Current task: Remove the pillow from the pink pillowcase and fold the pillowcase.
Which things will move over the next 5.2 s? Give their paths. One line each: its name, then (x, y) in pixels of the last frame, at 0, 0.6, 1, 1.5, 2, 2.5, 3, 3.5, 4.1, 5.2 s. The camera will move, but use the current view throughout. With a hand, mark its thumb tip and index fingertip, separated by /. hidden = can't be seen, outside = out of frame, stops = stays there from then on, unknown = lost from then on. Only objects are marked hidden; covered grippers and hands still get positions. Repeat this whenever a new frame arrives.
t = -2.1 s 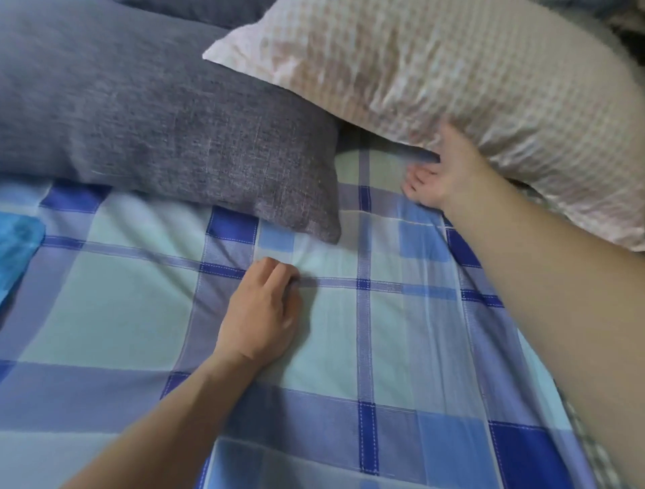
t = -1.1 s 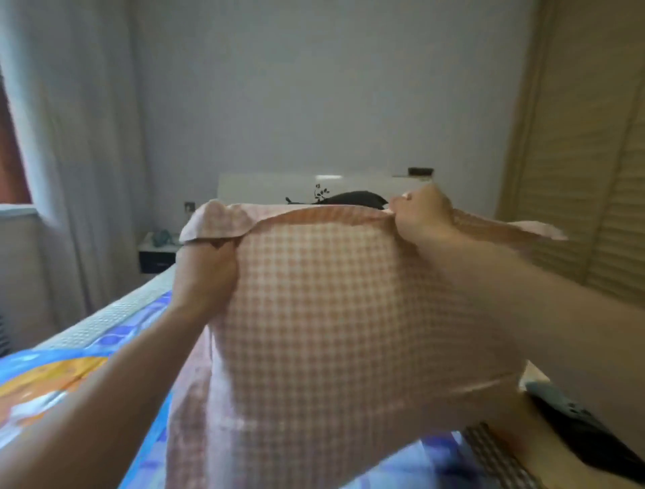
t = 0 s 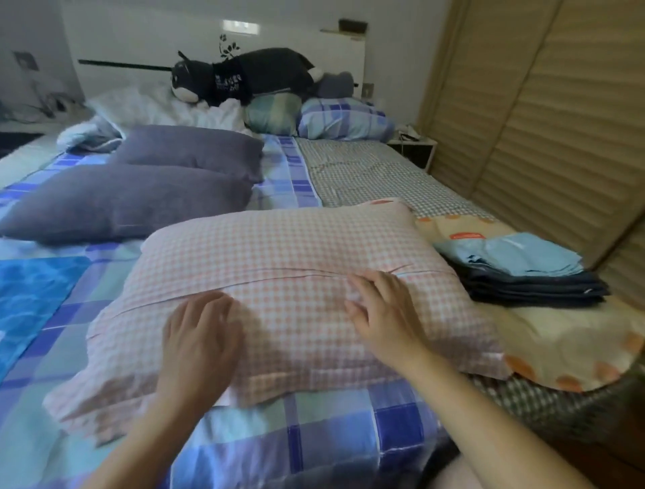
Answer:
pink gingham pillowcase: (287, 297) (310, 289) (314, 291) (289, 290) (276, 305) (289, 309) (291, 309) (288, 303) (291, 300) (239, 290)
left hand: (233, 324)/(229, 306) (296, 245)/(293, 253) (317, 249)/(308, 261) (273, 201)/(266, 203) (391, 348)/(398, 314) (412, 340)/(403, 338) (422, 351)/(425, 353) (423, 349)/(432, 345) (449, 351)/(452, 344) (183, 294)/(192, 282)
right hand: (351, 301)/(350, 275) (455, 242)/(450, 247) (450, 289)/(444, 284) (402, 298)/(405, 315) (433, 338)/(422, 340) (435, 340)/(431, 347) (434, 346)/(431, 351) (428, 353)/(429, 350) (430, 345)/(418, 343) (253, 298)/(244, 293)

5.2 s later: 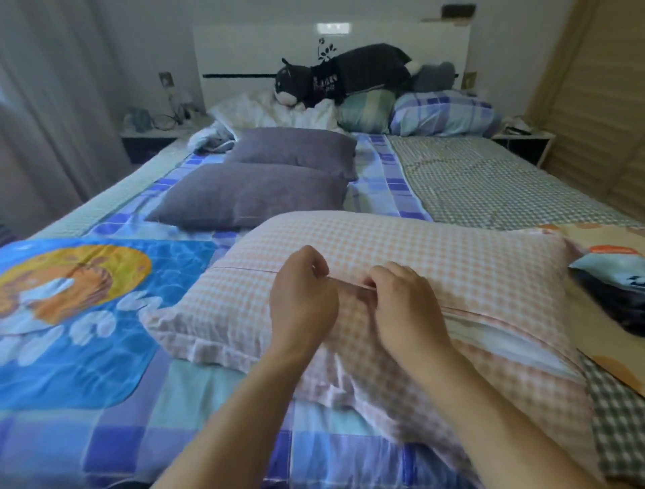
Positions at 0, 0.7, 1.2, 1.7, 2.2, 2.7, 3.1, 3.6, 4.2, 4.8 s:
pink gingham pillowcase: (363, 287) (373, 296) (414, 338) (397, 285) (380, 273) (402, 407) (399, 255) (402, 251) (431, 250) (408, 407)
white pillow: (499, 343) (518, 325) (401, 305) (425, 311) (403, 342) (385, 323) (410, 341) (411, 343) (406, 359) (392, 313)
left hand: (313, 286)/(324, 275) (213, 282)/(218, 283) (202, 367)/(209, 360) (297, 370)/(286, 365) (274, 477)/(268, 471) (257, 453)/(281, 411) (255, 352)/(253, 332) (239, 319)/(234, 324) (271, 283)/(263, 263) (330, 287)/(363, 249)
right hand: (374, 297)/(366, 291) (412, 270)/(402, 258) (463, 275)/(453, 271) (331, 357)/(341, 366) (300, 419)/(280, 389) (359, 281)/(358, 293) (337, 417)/(301, 385) (294, 386)/(301, 389) outside/(322, 487) (535, 372)/(545, 377)

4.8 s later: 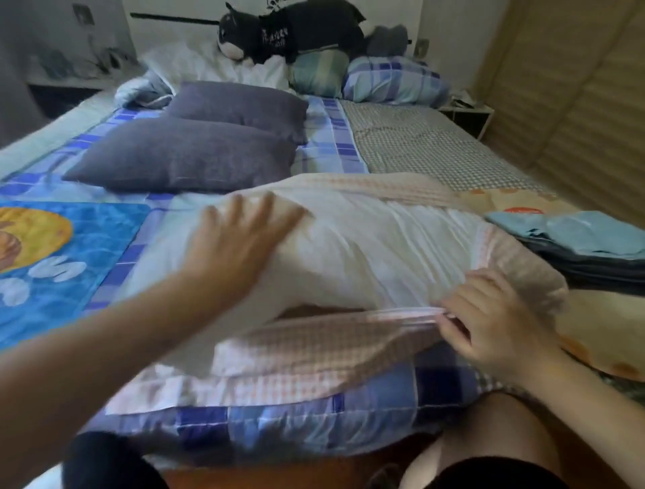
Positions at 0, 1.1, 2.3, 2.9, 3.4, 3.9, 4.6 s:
pink gingham pillowcase: (338, 348) (353, 204) (319, 209) (321, 217) (332, 195) (298, 214) (240, 208)
white pillow: (322, 262) (308, 297) (339, 307) (354, 293) (373, 305) (341, 308) (325, 300)
left hand: (262, 239)/(294, 201) (455, 340)/(447, 323) (524, 396)/(507, 388) (470, 346)/(465, 351) (342, 223)/(351, 209) (180, 265)/(184, 263) (140, 173)/(155, 190)
right hand: (443, 308)/(452, 312) (505, 305)/(498, 301) (473, 216)/(459, 213) (474, 203)/(471, 206) (407, 179)/(406, 187) (248, 298)/(245, 293) (266, 295)/(276, 301)

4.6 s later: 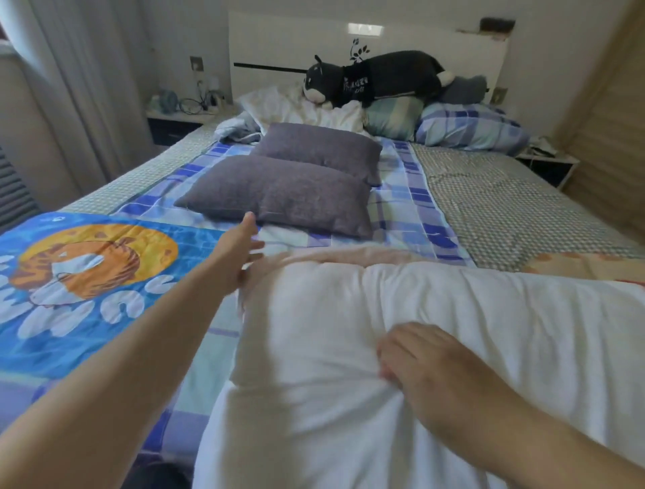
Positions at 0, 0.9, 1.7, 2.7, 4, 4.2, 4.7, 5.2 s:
pink gingham pillowcase: (338, 256) (387, 277) hidden (420, 338) (616, 429) (578, 444) (503, 162) (447, 329)
white pillow: (443, 378) (478, 409) (454, 432) (473, 153) (415, 204) stops
left hand: (258, 217)/(265, 232) (308, 266)/(318, 271) (310, 322)/(259, 293) (382, 117)/(368, 86) (373, 312)/(367, 255) (444, 354)/(455, 341) (305, 12)/outside (359, 400)/(361, 375)
right hand: (381, 361)/(387, 367) (421, 360)/(418, 320) (571, 326)/(586, 316) (579, 119)/(599, 111) (634, 303)/outside outside outside (560, 383)/(557, 341)

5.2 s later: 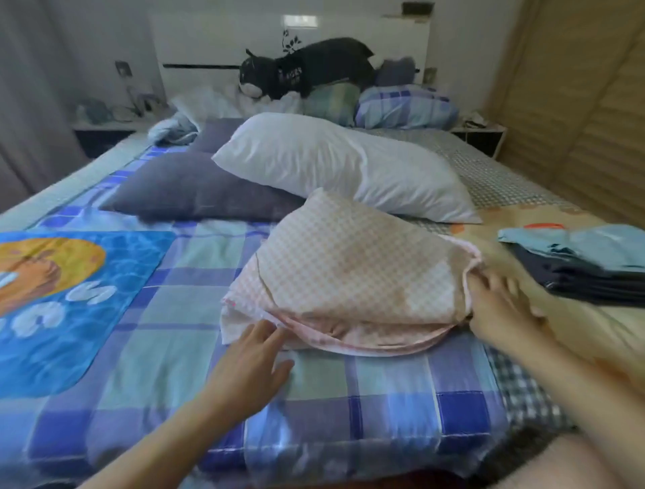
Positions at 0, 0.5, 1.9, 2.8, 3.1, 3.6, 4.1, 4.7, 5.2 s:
pink gingham pillowcase: (353, 277) (343, 266) (294, 229) (275, 308) (222, 312) (220, 322) (175, 316) (214, 323) (216, 328)
left hand: (289, 364)/(292, 342) (270, 314)/(274, 316) (218, 128)/(205, 150) (167, 296)/(167, 314) (44, 299)/(54, 317) (128, 339)/(116, 317) (277, 299)/(284, 273) (277, 381)/(303, 335) (274, 389)/(267, 378)
right hand: (475, 317)/(471, 280) (340, 348)/(340, 320) (511, 102)/(506, 103) (387, 298)/(382, 283) (338, 241)/(329, 236) (347, 263)/(337, 254) (389, 274)/(370, 268) (348, 349)/(353, 335) (395, 286)/(391, 290)

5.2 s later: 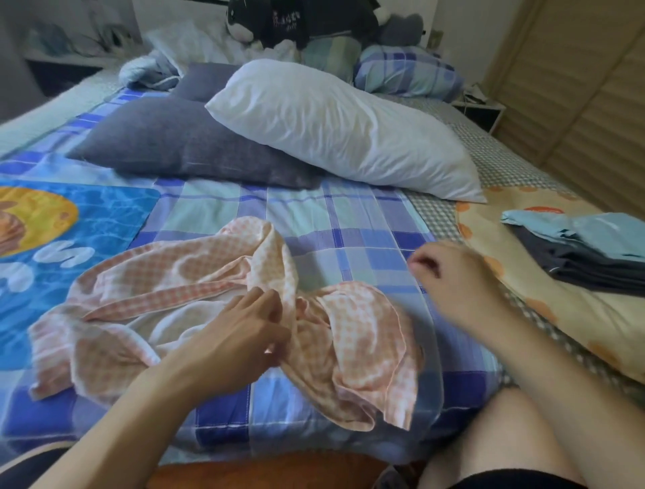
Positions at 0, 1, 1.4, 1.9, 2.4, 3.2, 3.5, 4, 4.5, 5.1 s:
pink gingham pillowcase: (222, 302) (282, 243) (263, 269) (341, 292) (355, 286) (333, 297) (336, 290) (322, 290) (321, 291) (316, 292)
left hand: (282, 367)/(277, 356) (308, 293)/(314, 251) (311, 324)/(305, 312) (313, 309)/(309, 314) (174, 328)/(148, 340) (113, 381)/(108, 344) (173, 338)/(163, 340) (156, 324)/(160, 335) (168, 323)/(166, 312) (82, 303)/(85, 322)
right hand: (415, 265)/(411, 269) (419, 146)/(429, 131) (438, 275)/(444, 280) (523, 289)/(533, 265) (311, 396)/(301, 370) (340, 296)/(324, 279) (217, 356)/(195, 351) (170, 342)/(163, 343) (175, 333)/(171, 333) (223, 303)/(222, 312)

